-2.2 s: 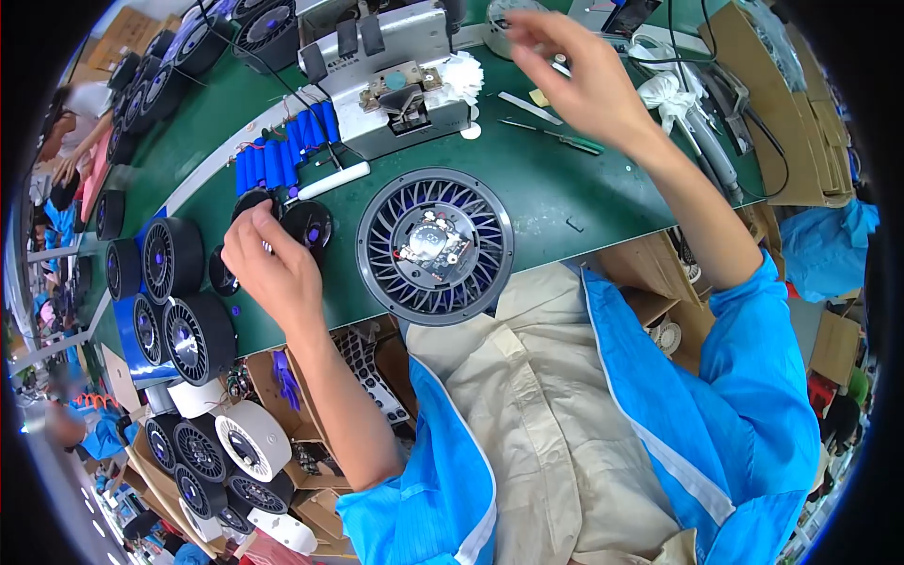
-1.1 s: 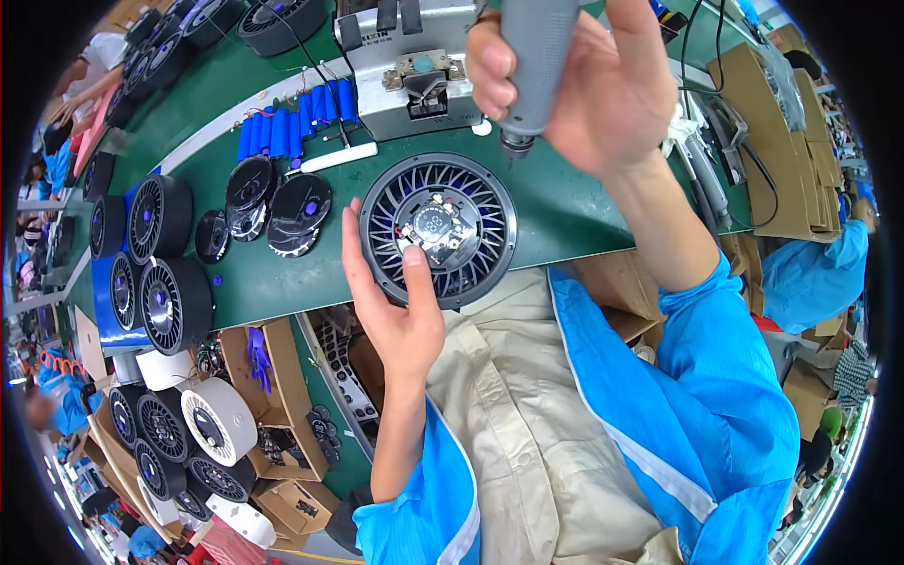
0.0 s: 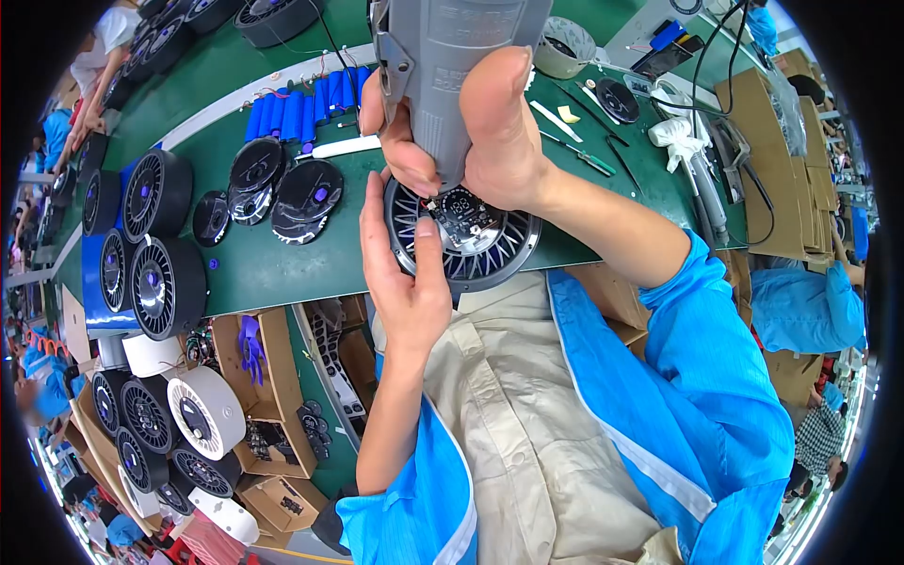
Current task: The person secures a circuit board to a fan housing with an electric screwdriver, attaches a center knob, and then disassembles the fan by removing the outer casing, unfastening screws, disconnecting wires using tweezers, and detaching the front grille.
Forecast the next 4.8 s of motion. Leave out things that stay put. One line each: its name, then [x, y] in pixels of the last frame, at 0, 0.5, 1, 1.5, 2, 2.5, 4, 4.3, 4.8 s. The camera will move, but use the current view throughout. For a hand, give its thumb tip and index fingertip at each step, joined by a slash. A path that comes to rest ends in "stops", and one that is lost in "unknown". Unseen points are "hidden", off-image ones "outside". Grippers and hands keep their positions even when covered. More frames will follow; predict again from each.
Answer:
gray electric screwdriver: [452, 71] [457, 73] [517, 53] [508, 62] [484, 63] [494, 61] [646, 142] [673, 115] [758, 70]
round dark gray fan housing: [462, 223] [464, 223] [466, 217] [468, 221] [468, 222] [472, 224] [480, 221] [484, 215] [511, 201]
gray fan grille with circuit board: [462, 218] [465, 217] [466, 214] [468, 217] [468, 218] [472, 218] [477, 212] [482, 211] [508, 200]
left hand: [427, 223]/[375, 181] [429, 221]/[379, 178] [432, 219]/[378, 173] [435, 217]/[383, 172] [432, 221]/[390, 173] [441, 220]/[413, 173] [470, 224]/[464, 216] [476, 227]/[472, 212] [511, 110]/[515, 95]
right hand: [564, 86]/[360, 133] [493, 79]/[401, 141] outside/[417, 26] [605, 17]/[398, 88] [612, 68]/[374, 122] [630, 76]/[380, 111] [736, 223]/[490, 167] [757, 180]/[505, 126] [819, 135]/[700, 20]

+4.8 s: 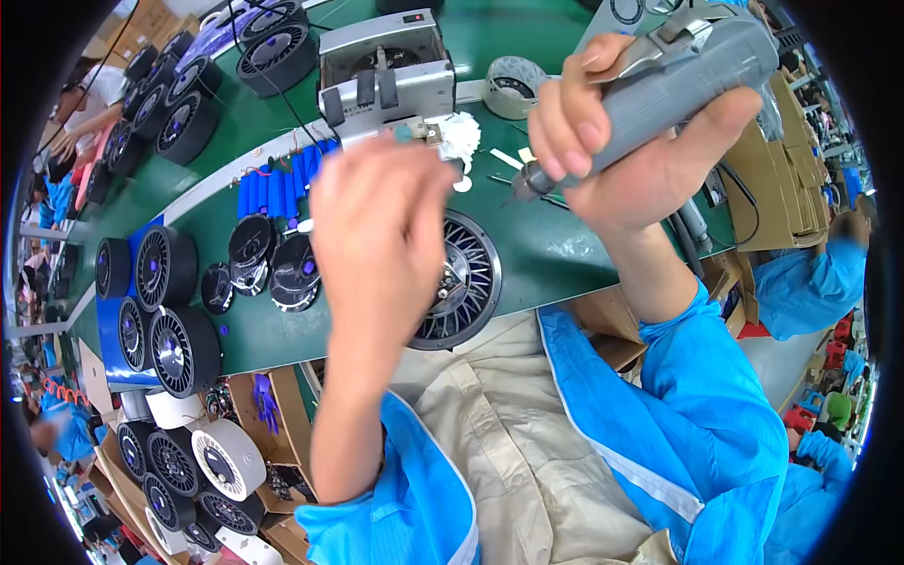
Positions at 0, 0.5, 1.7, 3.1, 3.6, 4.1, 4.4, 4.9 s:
gray electric screwdriver: [657, 96] [565, 124] [558, 136] [320, 153] [291, 170] [384, 146] [433, 118] [404, 118]
round dark gray fan housing: [445, 280] [445, 280] [445, 280] [429, 286] [427, 287] [432, 283] [432, 283] [438, 278]
left hand: [438, 190]/[437, 176] [380, 229]/[374, 224] [425, 273]/[422, 259] [407, 282]/[359, 252] [410, 280]/[363, 249] [376, 264]/[337, 234] [333, 262]/[331, 242] [452, 268]/[406, 242]
right hand: [767, 133]/[590, 54] [650, 125]/[465, 150] [677, 106]/[460, 125] [352, 119]/[284, 190] [302, 190]/[284, 218] [472, 15]/[296, 155] [562, 95]/[360, 119] [445, 108]/[359, 152]

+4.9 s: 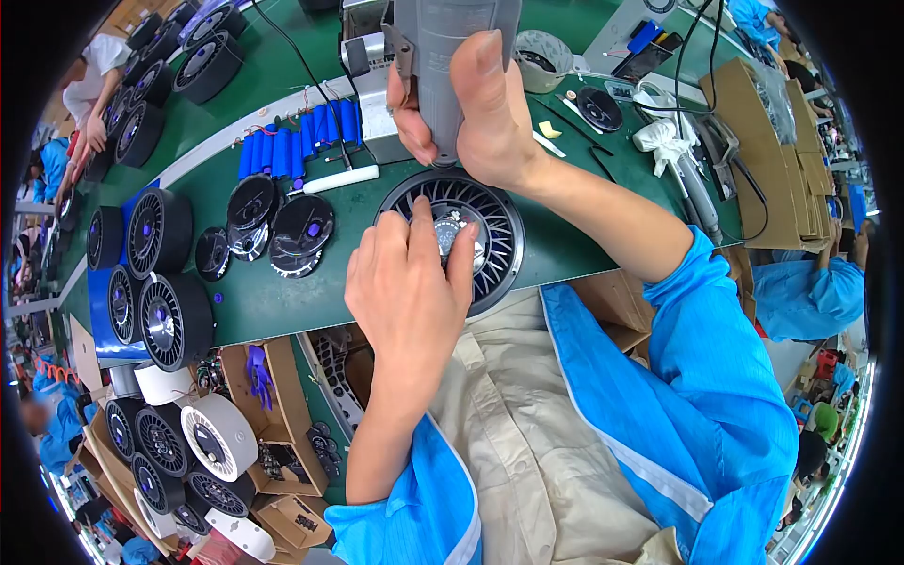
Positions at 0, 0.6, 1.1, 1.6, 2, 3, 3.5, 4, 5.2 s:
gray electric screwdriver: [445, 59] [514, 75] [479, 63] [477, 60] [496, 60] [497, 62] [488, 61] [479, 61] [666, 161]
left hand: [469, 233]/[421, 203] [467, 221]/[414, 191] [486, 221]/[431, 183] stops
right hand: [507, 42]/[383, 99] [620, 7]/[409, 58] [551, 39]/[404, 91] [542, 41]/[407, 100] [570, 14]/[411, 65] [603, 36]/[404, 65] unknown

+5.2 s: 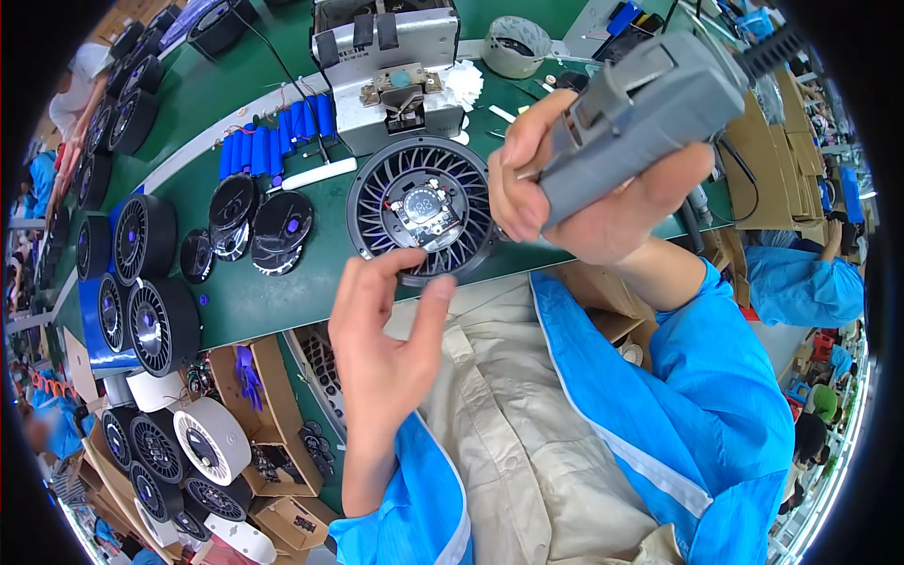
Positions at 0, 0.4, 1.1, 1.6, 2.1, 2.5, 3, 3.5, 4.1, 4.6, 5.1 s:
gray electric screwdriver: [636, 124] [634, 175] [653, 126] [584, 174] [544, 210] [557, 137] [625, 55] outside [462, 12] stops
round dark gray fan housing: [424, 212] [422, 213] [421, 211] [405, 218] [409, 205] [416, 207] [433, 206] [433, 206] [433, 206] [498, 243] [508, 203]
gray fan grille with circuit board: [424, 208] [422, 209] [421, 209] [410, 214] [415, 200] [421, 201] [432, 204] [432, 204] [432, 204] [449, 257] [441, 223]
left hand: [433, 275]/[417, 264] [456, 289]/[436, 271] [458, 284]/[434, 267] [404, 300]/[383, 282] [437, 291]/[414, 266] [445, 288]/[416, 262] [412, 198]/[397, 201] outside [468, 270]/[433, 141] [529, 326]/[402, 181] [387, 282]/[329, 231]
right hand: [729, 171]/[499, 149] [700, 224]/[468, 195] [758, 180]/[505, 143] [710, 257]/[410, 249] [657, 292]/[398, 286] [696, 196]/[393, 217] [726, 54]/[521, 38] outside [517, 76]/[524, 36] [573, 237]/[482, 172] [545, 286]/[508, 90]

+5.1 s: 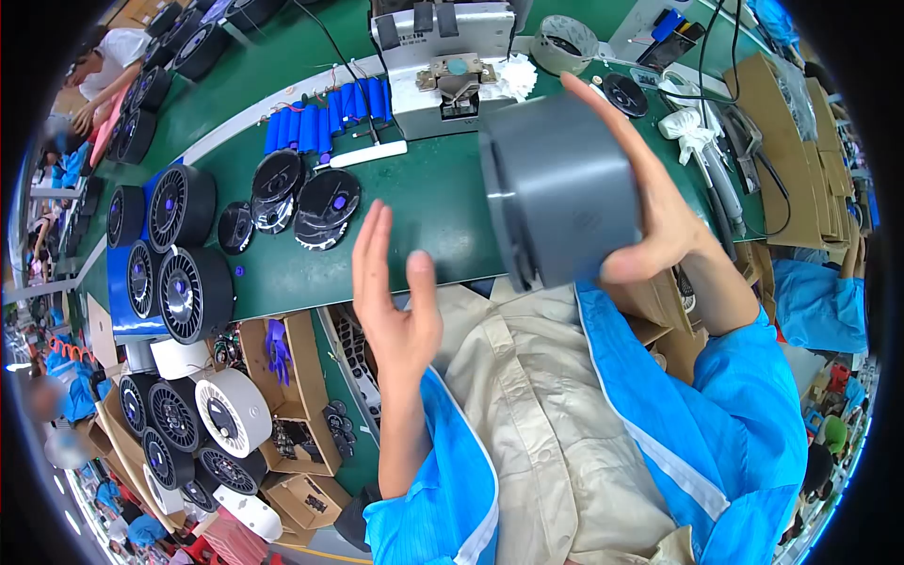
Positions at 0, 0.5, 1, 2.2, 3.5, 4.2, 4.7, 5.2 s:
round dark gray fan housing: [568, 191] [592, 168] [594, 141] [518, 214] [526, 198] stops
gray fan grille with circuit board: [503, 205] [508, 178] hidden [421, 221] [439, 224] stops
small green-handled screwdriver: [597, 146] [597, 146] [597, 146] [597, 146] [562, 180] hidden hidden [550, 187]
left hand: [440, 261]/[384, 207] [404, 238]/[404, 204] [422, 239]/[418, 214] [367, 227]/[381, 222] [389, 235]/[399, 215] [387, 235]/[393, 214] [395, 234]/[400, 212] [388, 235]/[403, 216]
right hand: [601, 272]/[568, 85] [647, 269]/[596, 52] [636, 238]/[633, 4] [565, 271]/[520, 134] [601, 206]/[584, 189] [586, 206]/[593, 190] [589, 235]/[586, 221] [581, 202]/[569, 193]

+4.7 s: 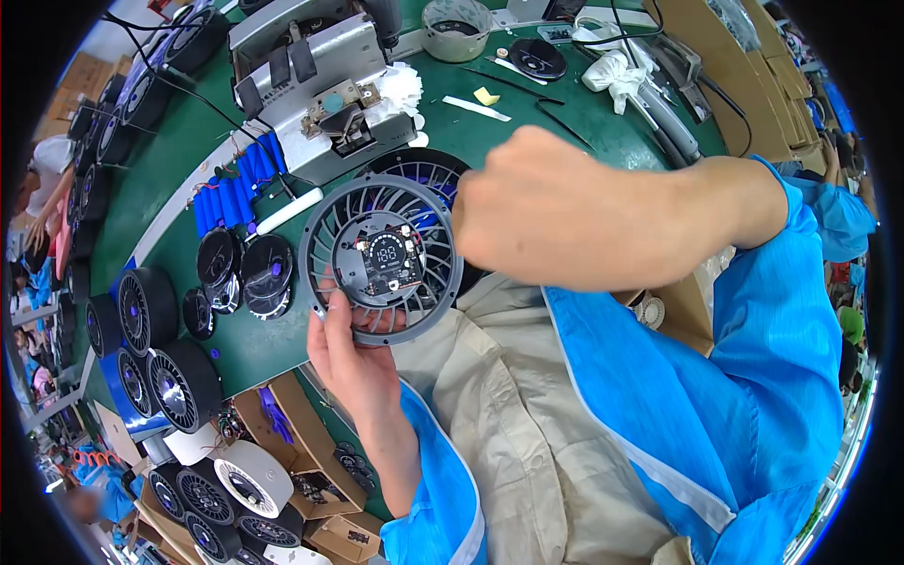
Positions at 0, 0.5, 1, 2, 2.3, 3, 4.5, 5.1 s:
gray fan grille with circuit board: [381, 260] [379, 260] [362, 265] [374, 259] [377, 258] [368, 252] [337, 258] [337, 258]
small green-handled screwdriver: hidden [465, 197] [465, 204] [519, 109] [519, 109] [519, 109] hidden hidden
left hand: [326, 294]/[328, 268] [321, 296]/[331, 271] [302, 296]/[315, 280] [320, 299]/[319, 269] [325, 303]/[327, 271] [318, 304]/[330, 267] [293, 328]/[264, 310] [460, 315]/[419, 296]
right hand: [513, 244]/[507, 228] [502, 203]/[487, 196] [500, 209]/[478, 202] [449, 234]/[419, 194] [436, 229]/[409, 195] [447, 259]/[450, 232] [518, 109]/[526, 98] [532, 132]/[521, 126]

